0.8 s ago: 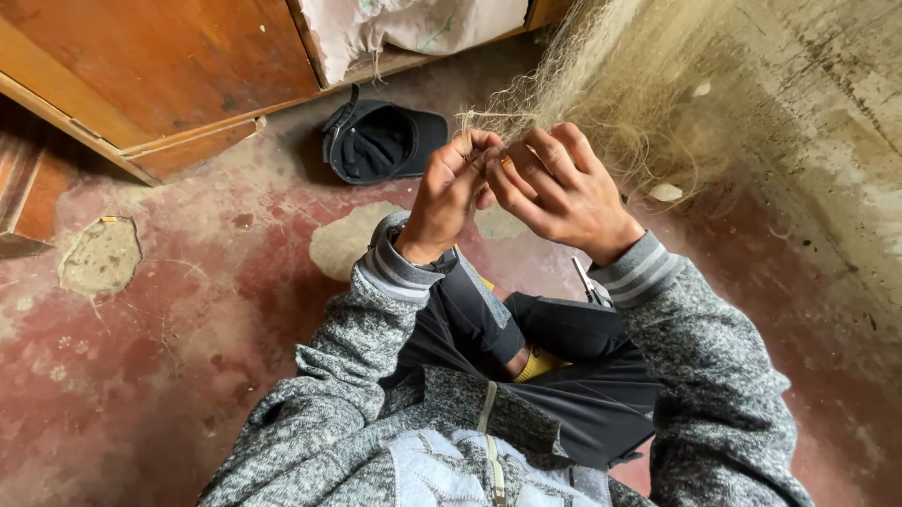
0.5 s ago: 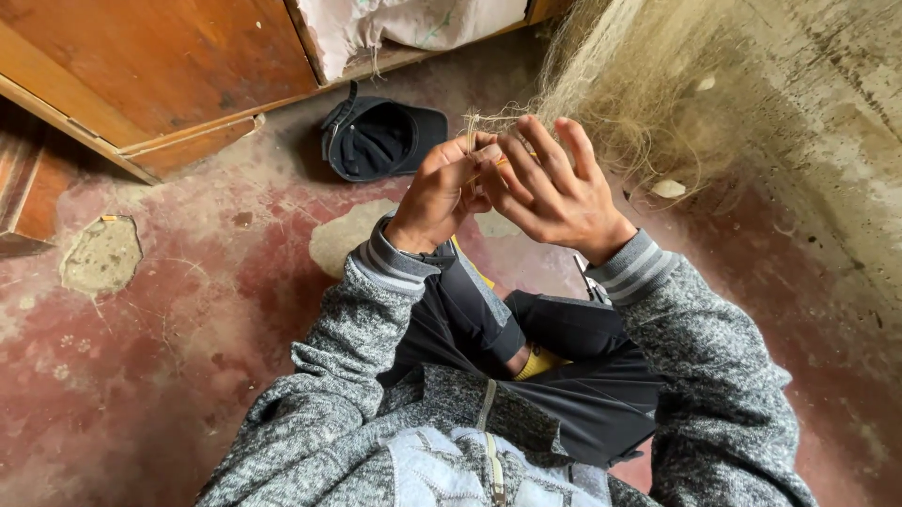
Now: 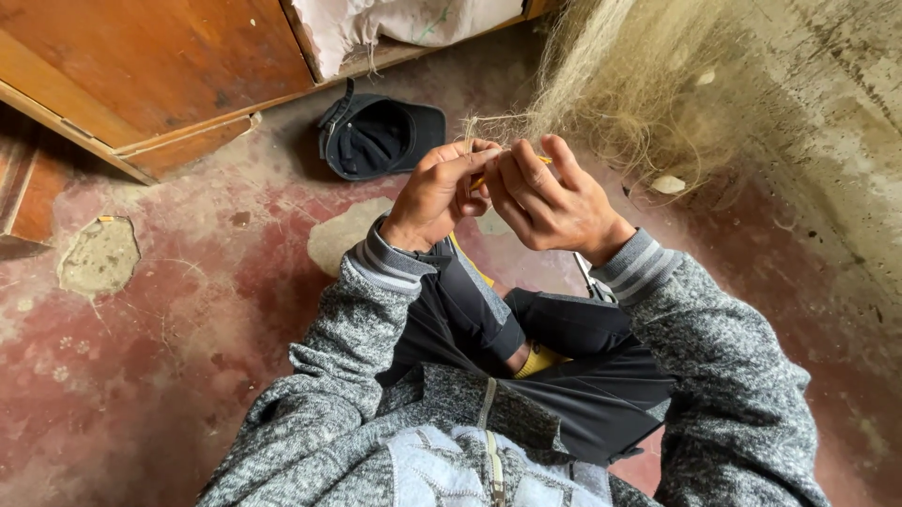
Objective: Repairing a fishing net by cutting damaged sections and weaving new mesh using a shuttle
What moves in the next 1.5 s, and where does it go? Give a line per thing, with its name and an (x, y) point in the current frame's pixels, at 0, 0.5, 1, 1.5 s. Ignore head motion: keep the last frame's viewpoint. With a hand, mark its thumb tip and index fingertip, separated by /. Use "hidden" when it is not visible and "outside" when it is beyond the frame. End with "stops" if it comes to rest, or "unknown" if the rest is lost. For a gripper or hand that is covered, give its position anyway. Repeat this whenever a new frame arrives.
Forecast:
yellow netting shuttle: (510, 169) (676, 199) (579, 202) (617, 205)
pale fishing net: (612, 72) (600, 68) stops
right hand: (501, 178)/(493, 177) (669, 197)/(678, 189) (554, 214)/(543, 205) (581, 205)/(568, 199)

